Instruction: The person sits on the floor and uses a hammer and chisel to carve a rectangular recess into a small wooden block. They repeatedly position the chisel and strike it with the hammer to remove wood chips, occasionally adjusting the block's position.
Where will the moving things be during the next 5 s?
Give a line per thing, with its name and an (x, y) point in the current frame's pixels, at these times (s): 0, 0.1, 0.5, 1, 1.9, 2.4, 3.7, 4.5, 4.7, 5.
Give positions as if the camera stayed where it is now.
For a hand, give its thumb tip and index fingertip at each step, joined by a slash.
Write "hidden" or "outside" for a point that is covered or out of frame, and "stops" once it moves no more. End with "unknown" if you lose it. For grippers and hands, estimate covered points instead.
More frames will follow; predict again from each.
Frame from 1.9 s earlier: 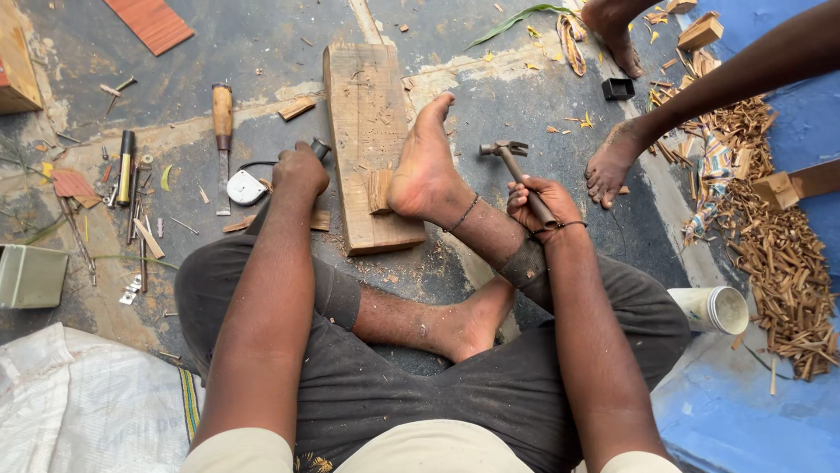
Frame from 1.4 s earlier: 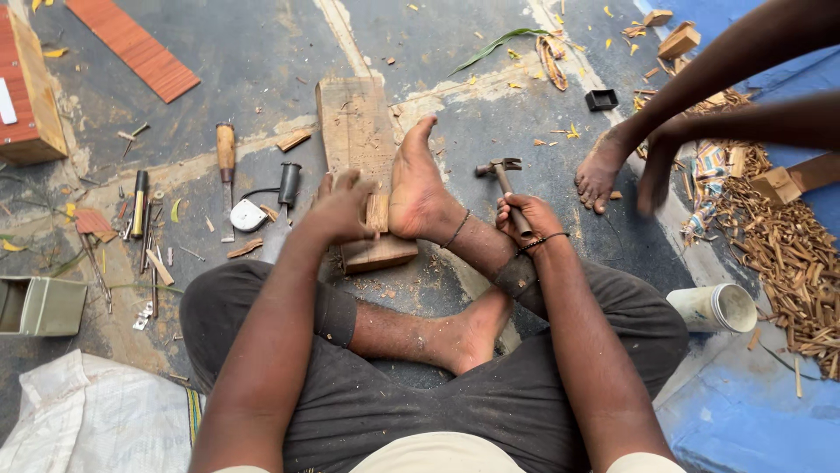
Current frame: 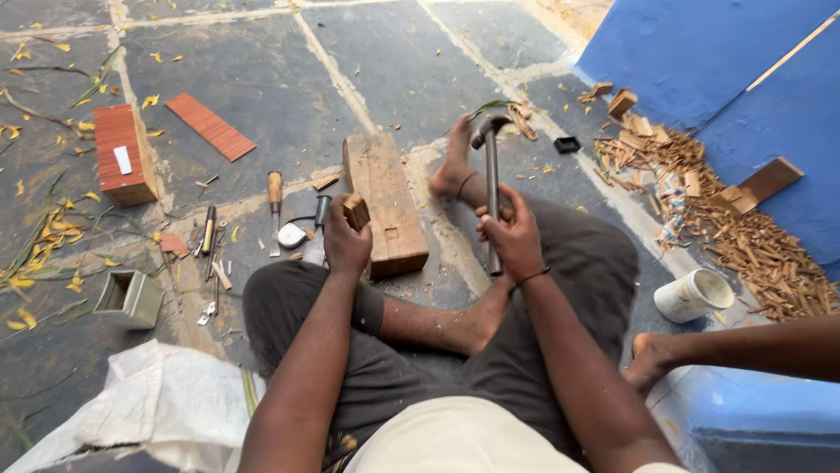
claw hammer: (492, 188) (487, 183) (461, 203) (449, 203) (423, 265) stops
wide chisel with black handle: (320, 217) (320, 217) (320, 217) (320, 217) (346, 199) (317, 219) (416, 251) (401, 249) stops
small wooden block: (356, 210) (344, 212) (345, 216) hidden hidden hidden (354, 234) (358, 231) stops
left hand: (365, 227)/(344, 197) (359, 223)/(331, 200) (349, 206)/(340, 205) (342, 197)/(323, 186) (340, 202)/(342, 189) (313, 226)/(299, 199) (362, 191)/(362, 192) (338, 183)/(359, 191) stops
right hand: (486, 217)/(496, 186) (484, 212)/(486, 185) (457, 213)/(453, 202) (461, 240)/(453, 226) (410, 253)/(413, 256) (409, 245)/(406, 245) (410, 252)/(410, 256) (405, 254)/(399, 223) stops

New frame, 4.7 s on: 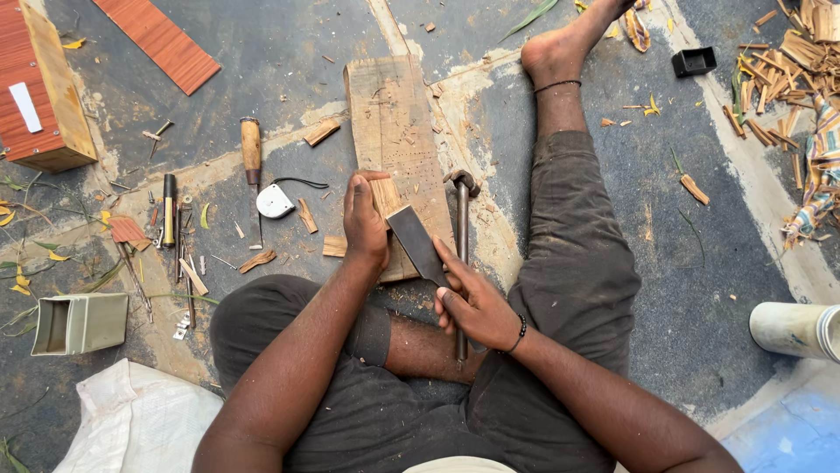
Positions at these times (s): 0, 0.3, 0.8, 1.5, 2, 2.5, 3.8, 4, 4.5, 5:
wide chisel with black handle: (437, 276) (439, 282) (439, 283) (433, 288) (446, 273) (450, 272) (464, 178) (464, 178) (462, 180) (452, 203)
small wooden block: (386, 198) (388, 200) (395, 215) (400, 210) (389, 201) (379, 192) (416, 228) stops
left hand: (354, 177)/(384, 178) (358, 181)/(386, 183) (364, 188)/(393, 192) (378, 189)/(398, 195) (404, 199)/(418, 208) (400, 191)/(386, 183) (422, 224)/(429, 206) (424, 226)/(430, 207) (423, 229)/(429, 210) (425, 232)/(430, 216)
right hand: (440, 291)/(436, 236) (439, 293)/(437, 238) (441, 285)/(442, 235) (434, 308)/(435, 254) (440, 291)/(445, 241) (446, 287)/(441, 245) (459, 157)/(461, 162) (456, 152)/(466, 159) (463, 157)/(473, 160) (439, 184)/(450, 185)

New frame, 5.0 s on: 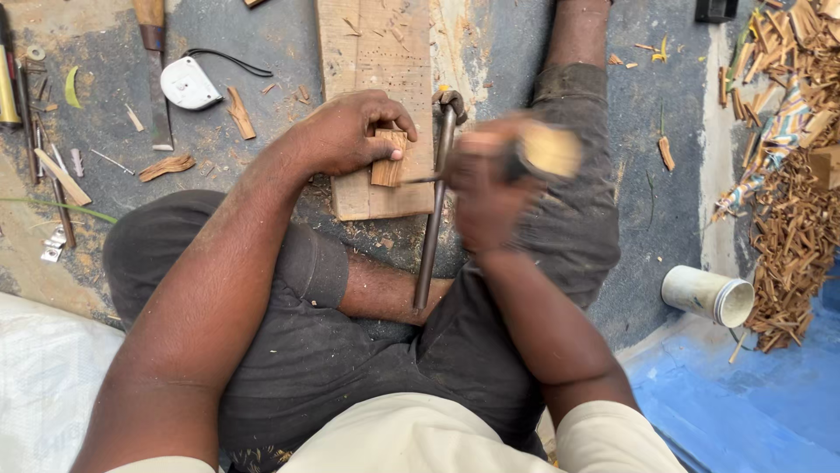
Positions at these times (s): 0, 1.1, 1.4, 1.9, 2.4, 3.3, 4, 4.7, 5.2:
wide chisel with black handle: (479, 166) (520, 185) (530, 190) (525, 179) (532, 189) (488, 172) (528, 205) (470, 195) (465, 207)
small wooden block: (388, 158) (384, 154) (384, 157) (386, 150) (386, 156) (385, 153) (385, 149) (382, 139) (384, 136)
left hand: (400, 158)/(410, 138) (397, 155)/(405, 134) (395, 155)/(403, 134) (400, 149)/(407, 129) (396, 149)/(406, 126) (396, 157)/(404, 132) (397, 151)/(402, 131) (391, 135)/(402, 117) (405, 130)/(401, 103)
right hand: (473, 136)/(483, 140) (537, 174)/(547, 177) (538, 172)/(549, 173) (545, 156)/(556, 156) (546, 169)/(553, 170) (489, 134)/(497, 143) (534, 192)/(540, 189) (458, 173)/(469, 179) (448, 189)/(459, 190)

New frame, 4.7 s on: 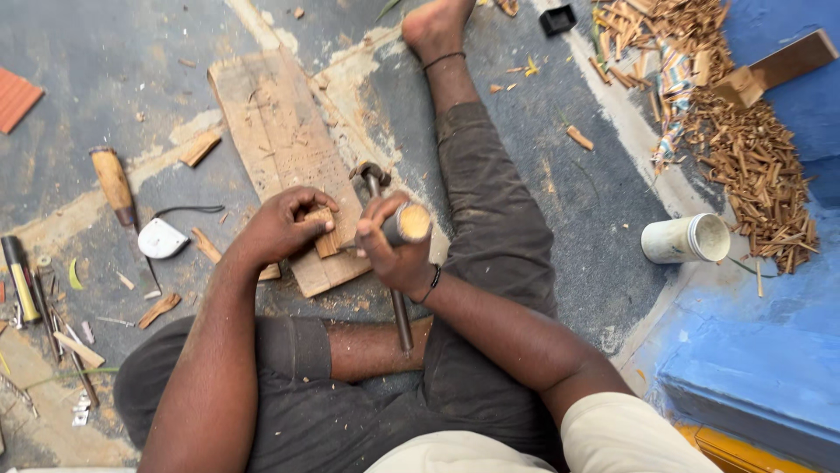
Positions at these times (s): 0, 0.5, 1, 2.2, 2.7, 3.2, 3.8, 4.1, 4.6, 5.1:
wide chisel with black handle: (381, 235) (382, 245) (381, 238) (390, 225) (381, 218) (378, 232) (386, 233) (376, 225) (399, 224) (376, 238)
left hand: (327, 226)/(331, 210) (335, 218)/(326, 202) (340, 219)/(324, 206) (347, 225)/(340, 205) (344, 228)/(345, 211) (343, 221)/(343, 202) (342, 224)/(344, 202) (341, 223)/(344, 198) (342, 224)/(344, 204) (340, 220)/(344, 206)
right hand: (362, 224)/(375, 224) (360, 237)/(372, 236) (355, 232)/(369, 232) (371, 231)/(379, 233) (367, 210)/(376, 216) (357, 227)/(366, 233) (371, 233)/(382, 237) (358, 212)/(367, 217) (389, 220)/(393, 227) (348, 238)/(359, 240)

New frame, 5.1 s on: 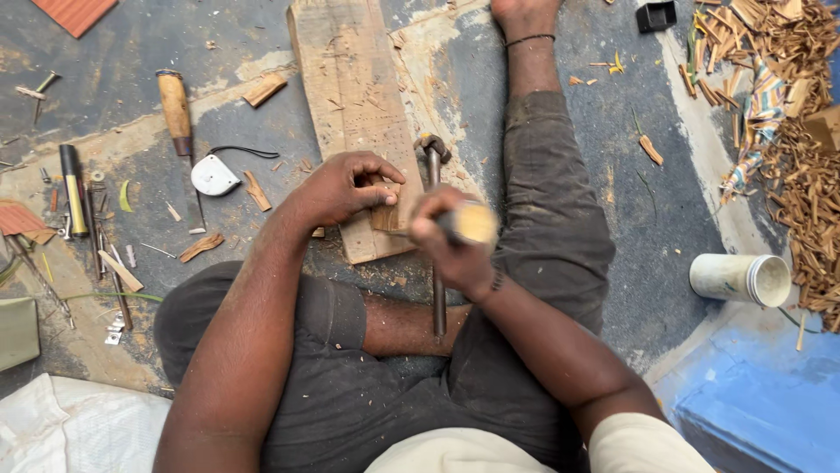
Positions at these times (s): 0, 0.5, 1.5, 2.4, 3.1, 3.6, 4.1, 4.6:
wide chisel with black handle: (440, 229) (464, 201) (463, 175) (393, 153) (357, 126) (321, 113) (277, 109) (289, 114)
small wooden block: (383, 208) (401, 186) (276, 158) (268, 173) stops
left hand: (395, 195)/(400, 180) (390, 182)/(393, 164) (276, 177)/(263, 122) (399, 185)/(387, 159) (372, 182)/(350, 139) (354, 151)/(338, 128) (325, 144)/(305, 132) (339, 159)/(325, 136)
right hand: (412, 223)/(420, 225) (451, 190)/(456, 196) (445, 158)/(455, 155) (393, 199)/(403, 143) (423, 272)/(447, 245) (426, 249)/(450, 165) (366, 336)/(346, 250) (356, 310)/(346, 276)

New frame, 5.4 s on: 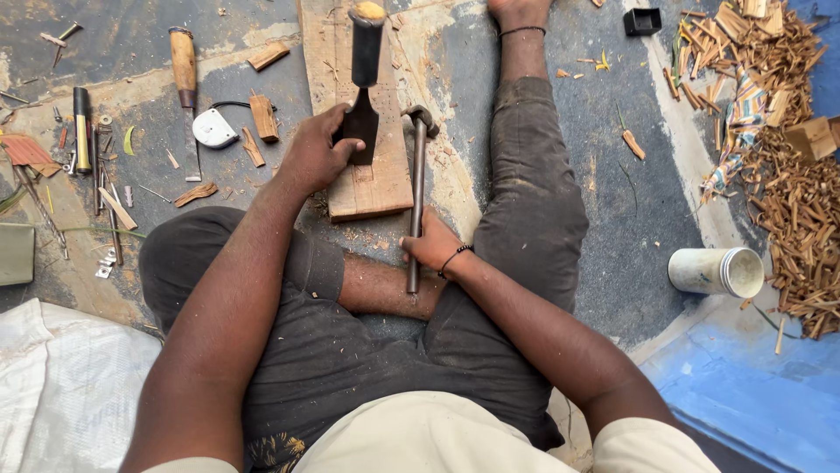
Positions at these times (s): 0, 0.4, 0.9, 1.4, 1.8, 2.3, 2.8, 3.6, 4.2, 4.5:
claw hammer: (417, 200) (417, 198) (418, 197) (429, 184) (498, 114) (461, 93) (470, 146) (478, 192) (466, 200) (465, 198)
wide chisel with black handle: (364, 87) (358, 85) (358, 87) (361, 94) (370, 106) (373, 114) (376, 105) (312, 69) (331, 113) (343, 116)
left hand: (362, 144)/(346, 103) (362, 143)/(346, 105) (364, 145)/(343, 106) (366, 148)/(346, 108) (368, 146)/(356, 114) (367, 146)/(361, 116) (368, 142)/(366, 118) (347, 116)/(339, 64) (354, 137)/(350, 104) (374, 155)/(359, 123)
right hand: (403, 241)/(411, 220) (404, 240)/(412, 221) (406, 238)/(414, 219) (416, 204)/(419, 206) (473, 180)/(469, 173) (497, 141)/(517, 133) (557, 89)/(571, 58) (470, 180)/(469, 192) (453, 185)/(458, 191) (452, 183)/(457, 189)

